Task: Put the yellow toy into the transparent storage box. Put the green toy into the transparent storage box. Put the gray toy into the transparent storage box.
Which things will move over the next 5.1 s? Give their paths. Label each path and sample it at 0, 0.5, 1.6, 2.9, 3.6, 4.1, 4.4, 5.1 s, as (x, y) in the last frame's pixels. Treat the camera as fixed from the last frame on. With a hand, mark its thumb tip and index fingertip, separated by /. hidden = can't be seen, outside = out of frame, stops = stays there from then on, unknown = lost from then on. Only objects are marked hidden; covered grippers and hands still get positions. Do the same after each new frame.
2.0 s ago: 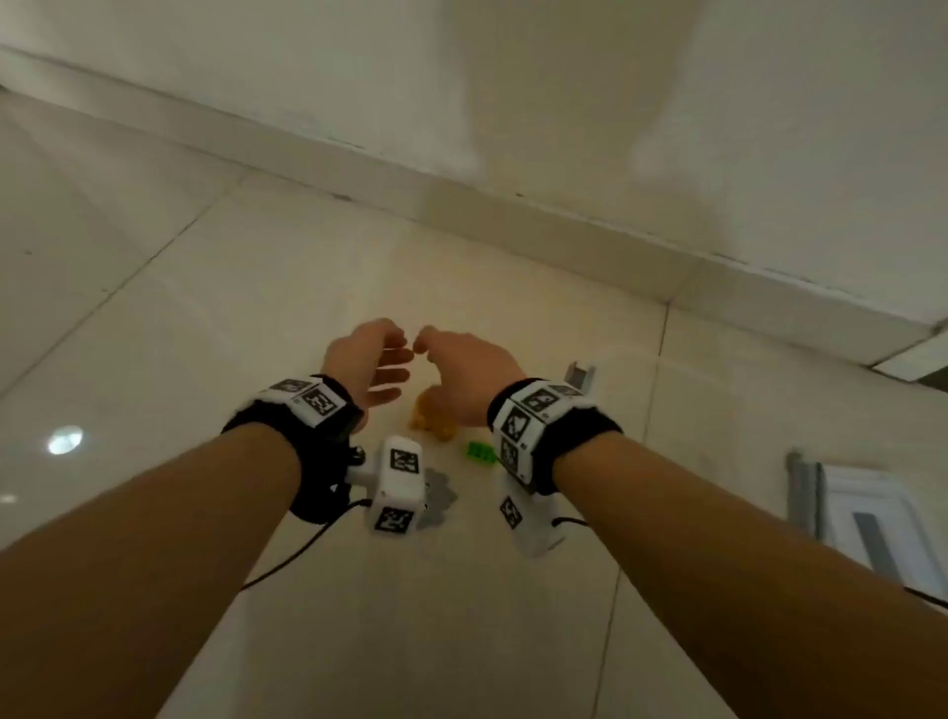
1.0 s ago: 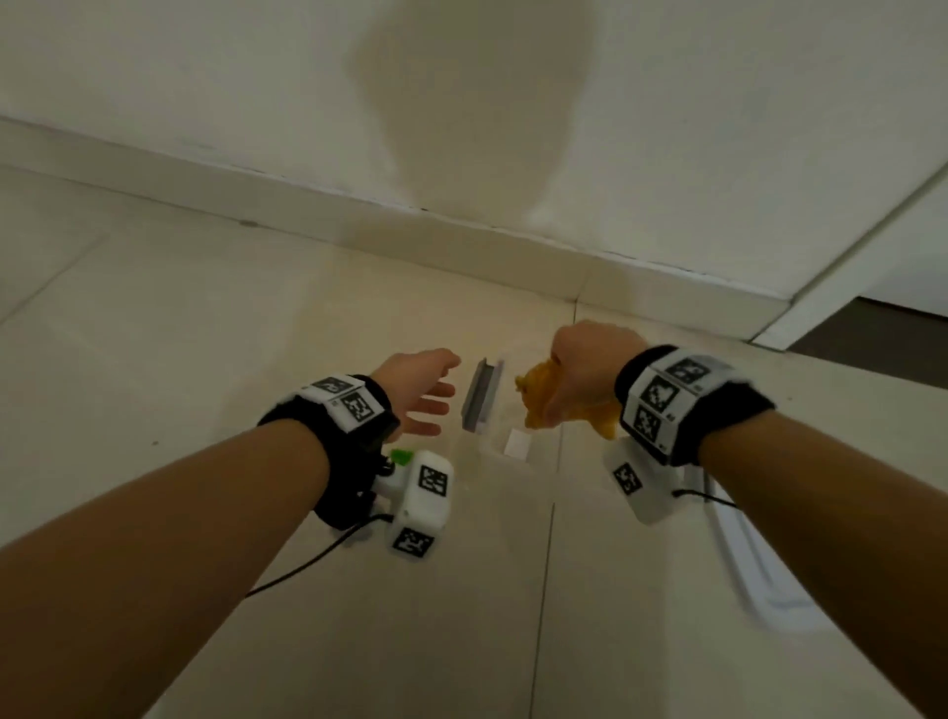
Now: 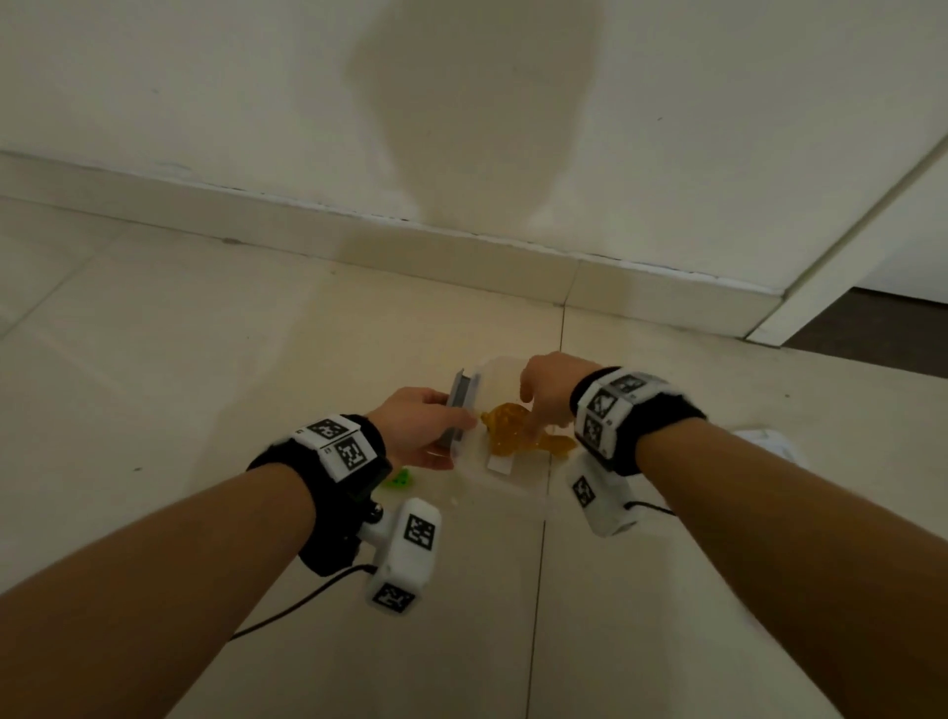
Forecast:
green toy block: (400, 479) hidden (489, 360) (545, 464) stops
gray toy with eyes: (339, 536) (339, 536) (339, 536) (339, 536) (358, 507) (441, 361) (591, 460) (615, 478)
left hand: (476, 422)/(468, 414) (417, 477)/(390, 447) (483, 359)/(487, 362) (352, 473)/(321, 458) (389, 494)/(355, 502) (456, 335)/(455, 354) (466, 382)/(444, 384) (485, 413)/(472, 414)
right hand: (527, 428)/(540, 403) (464, 346)/(480, 359) (485, 351)/(490, 361) (513, 407)/(534, 421) (473, 394)/(494, 412) (465, 350)/(463, 355) (601, 439)/(603, 441) (603, 437)/(606, 436)

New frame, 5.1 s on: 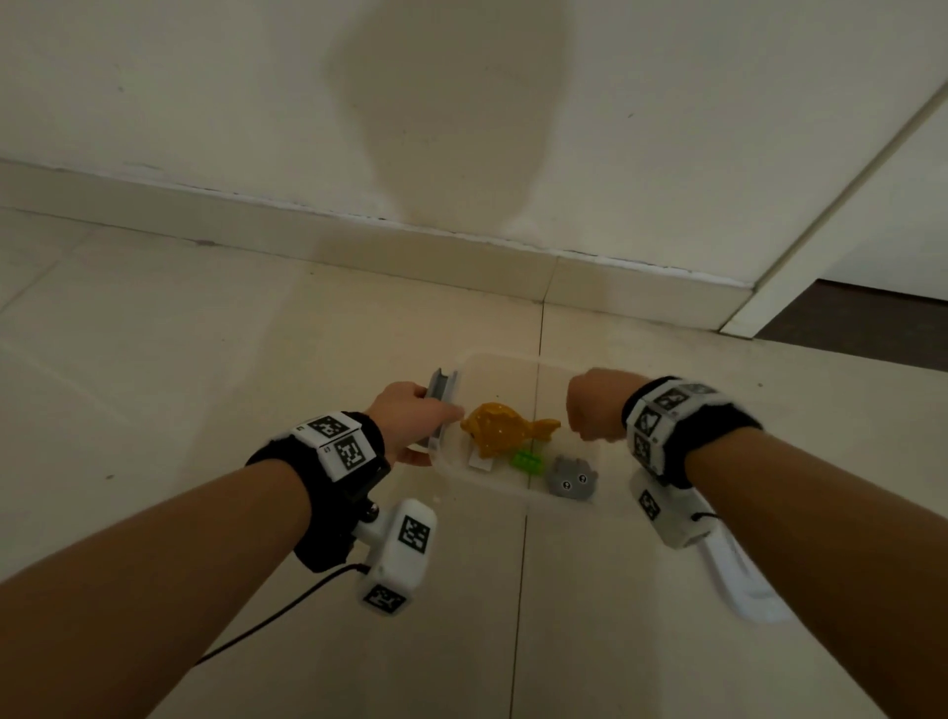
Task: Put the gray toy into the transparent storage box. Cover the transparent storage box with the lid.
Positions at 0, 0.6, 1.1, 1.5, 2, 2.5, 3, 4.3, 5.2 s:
white lid with gray handle: (749, 566) (749, 566) (794, 499) (837, 353) (535, 386) (511, 419) (523, 426) (543, 444) (588, 233)
transparent storage box: (545, 437) (545, 437) (545, 437) (545, 437) (545, 437) (545, 437) (545, 437) (513, 463) (543, 317)
left hand: (464, 408)/(452, 410) (463, 381)/(457, 405) (447, 385)/(457, 401) (437, 384)/(451, 405) (404, 386)/(408, 412) (401, 376)/(405, 406) (429, 406)/(408, 411) (414, 407)/(411, 423) (460, 297)/(451, 277)
right hand: (582, 430)/(586, 429) (729, 423)/(755, 435) (732, 503)/(754, 488) (701, 370)/(735, 357) (502, 395)/(518, 362) (498, 428)/(493, 398) (557, 372)/(591, 332) (616, 482)/(623, 471) (622, 318)/(615, 313)

